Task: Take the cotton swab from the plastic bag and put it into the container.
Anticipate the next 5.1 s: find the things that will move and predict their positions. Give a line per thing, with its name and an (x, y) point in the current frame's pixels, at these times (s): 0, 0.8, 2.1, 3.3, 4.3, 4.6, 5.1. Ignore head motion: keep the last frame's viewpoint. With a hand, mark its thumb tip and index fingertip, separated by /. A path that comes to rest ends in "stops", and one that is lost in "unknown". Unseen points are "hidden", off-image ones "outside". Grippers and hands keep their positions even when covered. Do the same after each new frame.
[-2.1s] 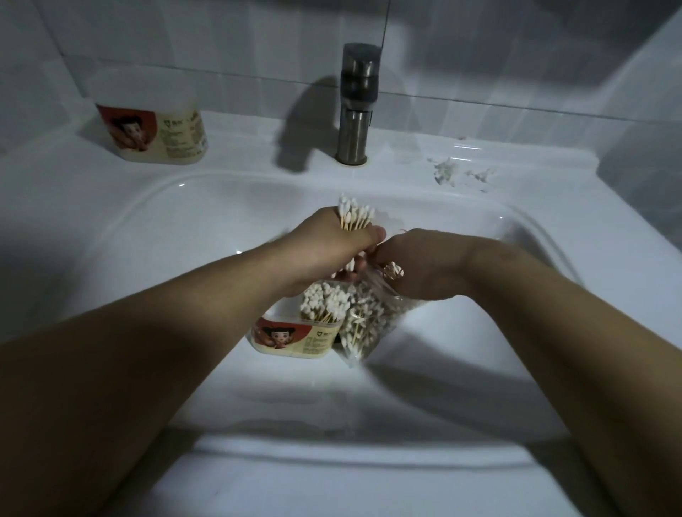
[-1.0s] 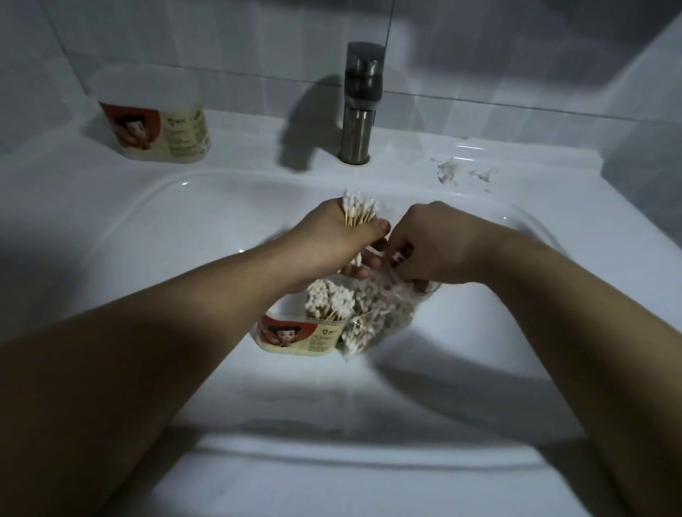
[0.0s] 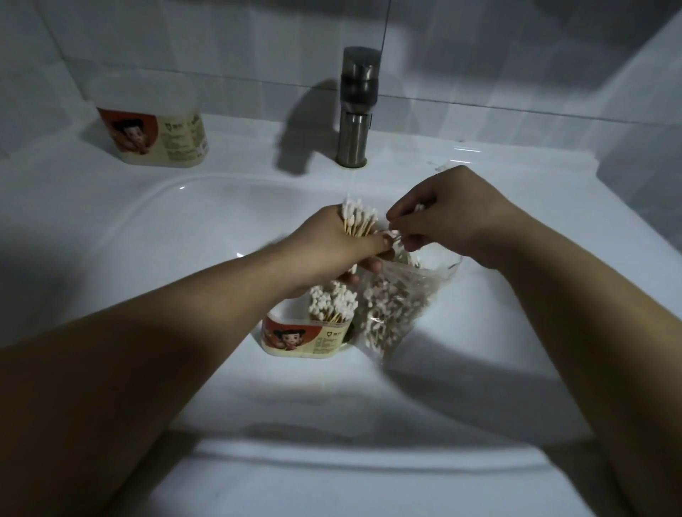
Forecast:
bunch of cotton swabs: (357, 224) (359, 226) (336, 210) (328, 199) (333, 197) (325, 196) (337, 205)
left hand: (391, 236)/(389, 237) (385, 223)/(372, 248) (376, 201)/(375, 212) (356, 178)/(357, 202) (357, 189)/(354, 210) (357, 185)/(348, 209) (362, 189)/(368, 211)
right hand: (397, 225)/(393, 221) (411, 215)/(406, 214) (385, 214)/(380, 206) (374, 239)/(371, 255) (381, 351)/(394, 362) (388, 306)/(417, 316) (381, 215)/(379, 229)

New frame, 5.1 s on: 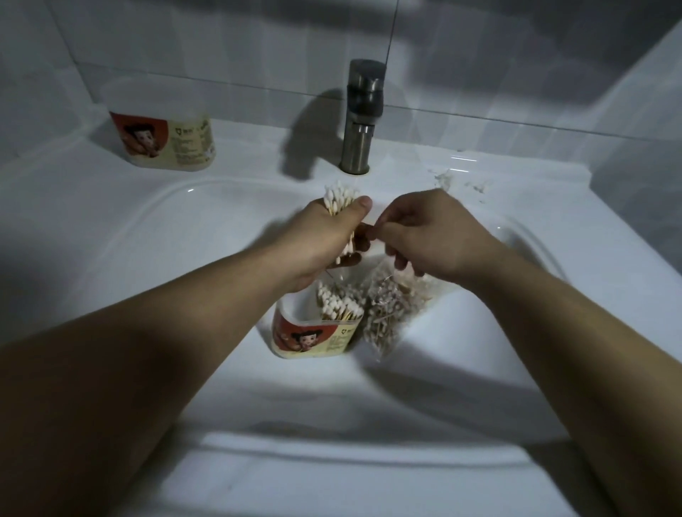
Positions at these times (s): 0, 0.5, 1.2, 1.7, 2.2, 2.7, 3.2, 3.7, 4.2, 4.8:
bunch of cotton swabs: (341, 210) (331, 208) (354, 222) (357, 221) (368, 239) (367, 236) (365, 237) (350, 217) (355, 225) (354, 219)
clear plastic bag of cotton swabs: (396, 301) (396, 301) (380, 314) (374, 319) (378, 315) (382, 314) stops
left hand: (366, 195)/(371, 217) (375, 183)/(359, 210) (386, 220)/(380, 236) (388, 221)/(385, 236) (393, 246)/(385, 253) (402, 258)/(397, 251) (386, 266)/(388, 254) (372, 225)/(381, 217) (384, 225)/(384, 238) (375, 219)/(384, 224)
right hand: (385, 221)/(382, 235) (403, 275)/(393, 280) (404, 298)/(383, 287) (395, 282)/(401, 290) (411, 253)/(397, 255) (411, 243)/(398, 242) (423, 224)/(416, 218) (422, 237)/(408, 236) (406, 257)/(393, 261) (418, 248)/(405, 247)

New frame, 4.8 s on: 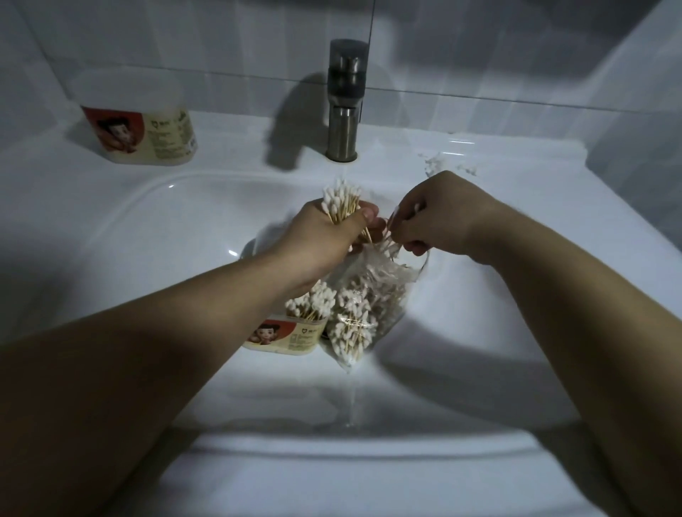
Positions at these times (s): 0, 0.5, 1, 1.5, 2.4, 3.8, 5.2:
bunch of cotton swabs: (341, 208) (334, 192) (359, 217) (355, 214) (349, 207) (347, 213) (336, 216)
left hand: (363, 207)/(373, 211) (366, 188)/(363, 203) (387, 225)/(388, 232) (375, 219)/(375, 236) (368, 201)/(371, 218) (372, 216)/(374, 228) (376, 217)/(371, 223)
right hand: (408, 235)/(394, 235) (407, 221)/(394, 218) (394, 216)/(389, 209) (414, 192)/(413, 185) (418, 202)/(395, 198) (374, 214)/(356, 205) (339, 273)/(338, 165)

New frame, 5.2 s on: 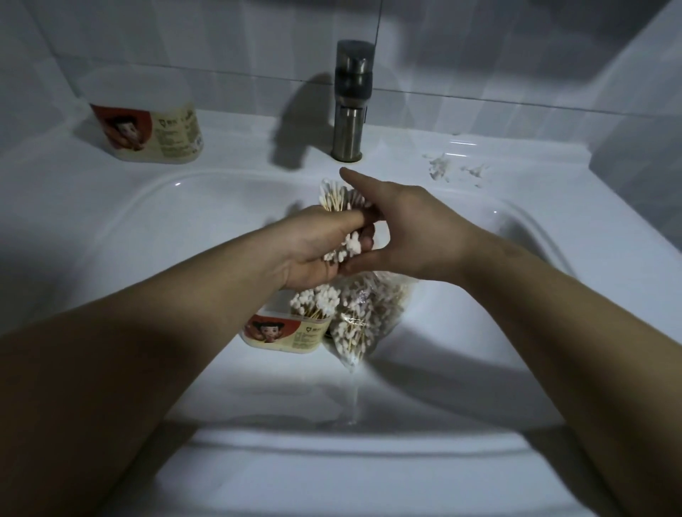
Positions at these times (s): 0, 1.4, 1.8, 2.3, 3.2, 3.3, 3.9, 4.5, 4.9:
bunch of cotton swabs: (342, 216) (340, 207) (352, 215) (357, 220) (348, 213) (349, 214) (354, 215) (359, 231) (362, 226)
left hand: (381, 218)/(377, 224) (368, 204)/(369, 213) (380, 214)/(385, 221) (384, 223)/(387, 229) (376, 212)/(373, 227) (377, 213)/(374, 227) (378, 216)/(379, 234) (376, 241)/(375, 249) (400, 232)/(393, 234)
right hand: (345, 272)/(344, 166) (382, 260)/(369, 264) (399, 206)/(390, 202) (380, 196)/(370, 190) (392, 286)/(387, 292) (390, 291)/(378, 294) (396, 262)/(401, 277) (396, 252)/(394, 262) (397, 223)/(394, 228)

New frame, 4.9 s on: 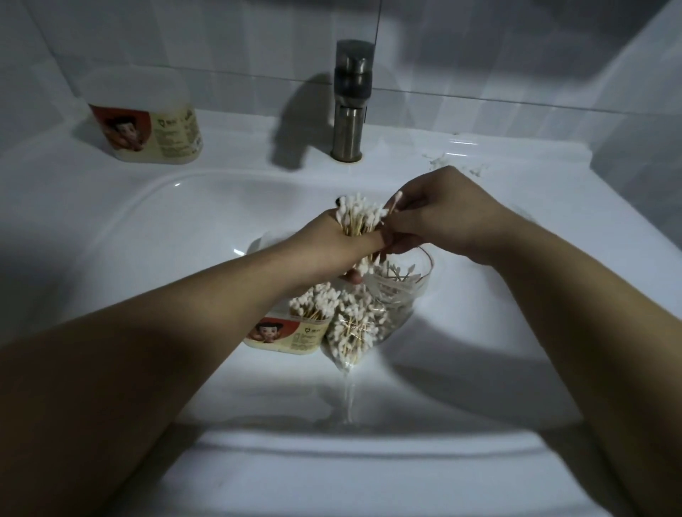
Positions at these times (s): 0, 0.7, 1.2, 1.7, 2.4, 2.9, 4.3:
bunch of cotton swabs: (361, 226) (353, 225) (346, 215) (355, 215) (366, 233) (365, 225) (341, 217)
left hand: (399, 232)/(393, 233) (379, 230)/(385, 231) (375, 211)/(389, 212) (383, 241)/(382, 239) (378, 270)/(383, 234) (373, 265)/(377, 242) (321, 157)/(342, 172)
right hand: (396, 222)/(394, 227) (376, 202)/(375, 218) (345, 261)/(348, 185) (351, 200)/(365, 202) (357, 196)/(356, 222) (359, 193)/(351, 198) (349, 180)/(346, 209)

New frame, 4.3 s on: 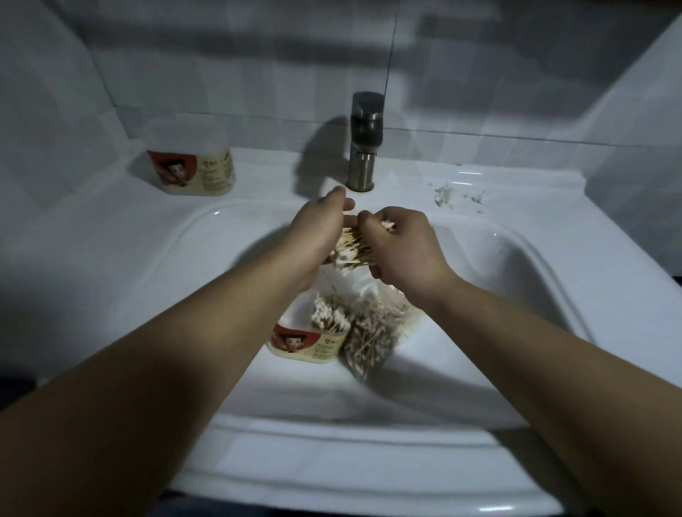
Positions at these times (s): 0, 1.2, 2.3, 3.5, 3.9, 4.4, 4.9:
bunch of cotton swabs: (357, 244) (293, 307) (295, 309) (295, 309) (295, 309) (295, 309) hidden
left hand: (339, 192)/(357, 204) (291, 263)/(303, 263) (291, 252)/(301, 249) (297, 239)/(301, 243) (296, 243)/(301, 243) (291, 252)/(298, 243) (291, 276)/(303, 271)
right hand: (364, 212)/(360, 236) (280, 284)/(291, 274) (332, 271)/(326, 258) (307, 292)/(302, 291) (306, 274)/(292, 272) (346, 239)/(341, 245) (358, 300)/(354, 297)

